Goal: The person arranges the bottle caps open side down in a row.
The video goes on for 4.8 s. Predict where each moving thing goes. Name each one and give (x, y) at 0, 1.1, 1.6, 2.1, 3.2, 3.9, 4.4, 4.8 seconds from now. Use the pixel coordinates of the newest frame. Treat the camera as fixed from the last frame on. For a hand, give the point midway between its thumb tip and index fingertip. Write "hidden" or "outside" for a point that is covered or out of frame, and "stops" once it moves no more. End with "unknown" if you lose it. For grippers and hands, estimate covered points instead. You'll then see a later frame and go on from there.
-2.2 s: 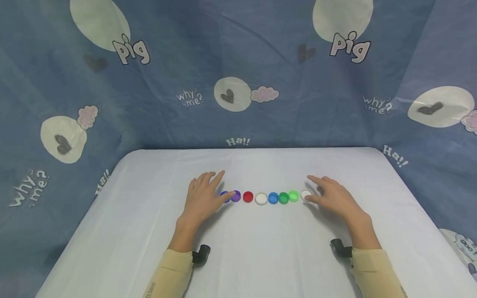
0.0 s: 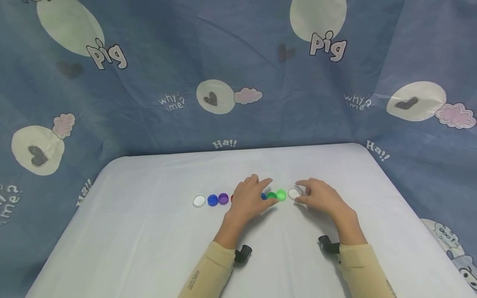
left hand: (267, 190) (282, 192) (284, 192) (284, 193) (284, 189) (283, 188) stops

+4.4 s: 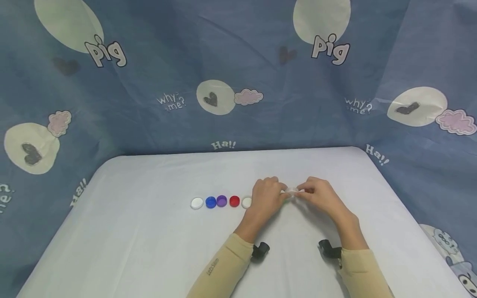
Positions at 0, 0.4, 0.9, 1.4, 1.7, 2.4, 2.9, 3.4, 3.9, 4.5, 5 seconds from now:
left hand: (281, 191) (279, 192) (283, 189) (283, 191) (281, 191) (284, 193) (282, 194) (281, 197) (277, 197) (271, 201) (268, 200)
right hand: (288, 192) (287, 191) (289, 191) (288, 194) (286, 192) (289, 193) (288, 194) (288, 197) (284, 195) (276, 196) (270, 199)

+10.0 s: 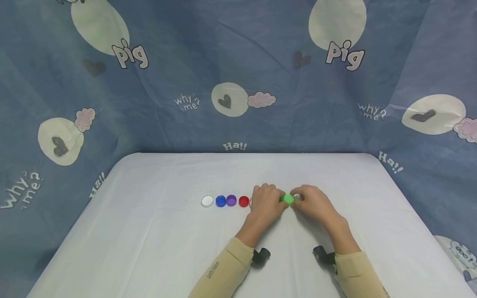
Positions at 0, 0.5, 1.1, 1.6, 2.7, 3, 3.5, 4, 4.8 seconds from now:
left hand: (278, 200) (278, 200) (273, 201) (267, 201) (270, 198) (270, 198) (270, 195) (269, 191) (268, 193)
right hand: (283, 198) (283, 199) (280, 198) (274, 199) (271, 199) (272, 198) (273, 196) stops

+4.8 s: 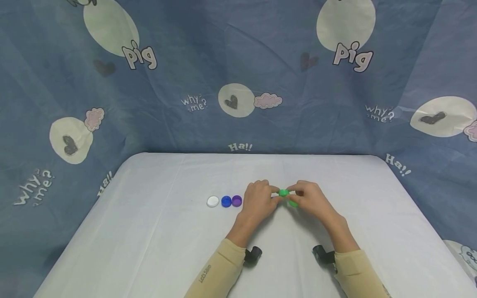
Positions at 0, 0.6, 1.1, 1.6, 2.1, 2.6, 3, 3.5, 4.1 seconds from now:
left hand: (273, 194) (277, 194) (278, 196) (276, 199) (275, 198) (274, 203) (273, 204) (274, 203) (267, 201)

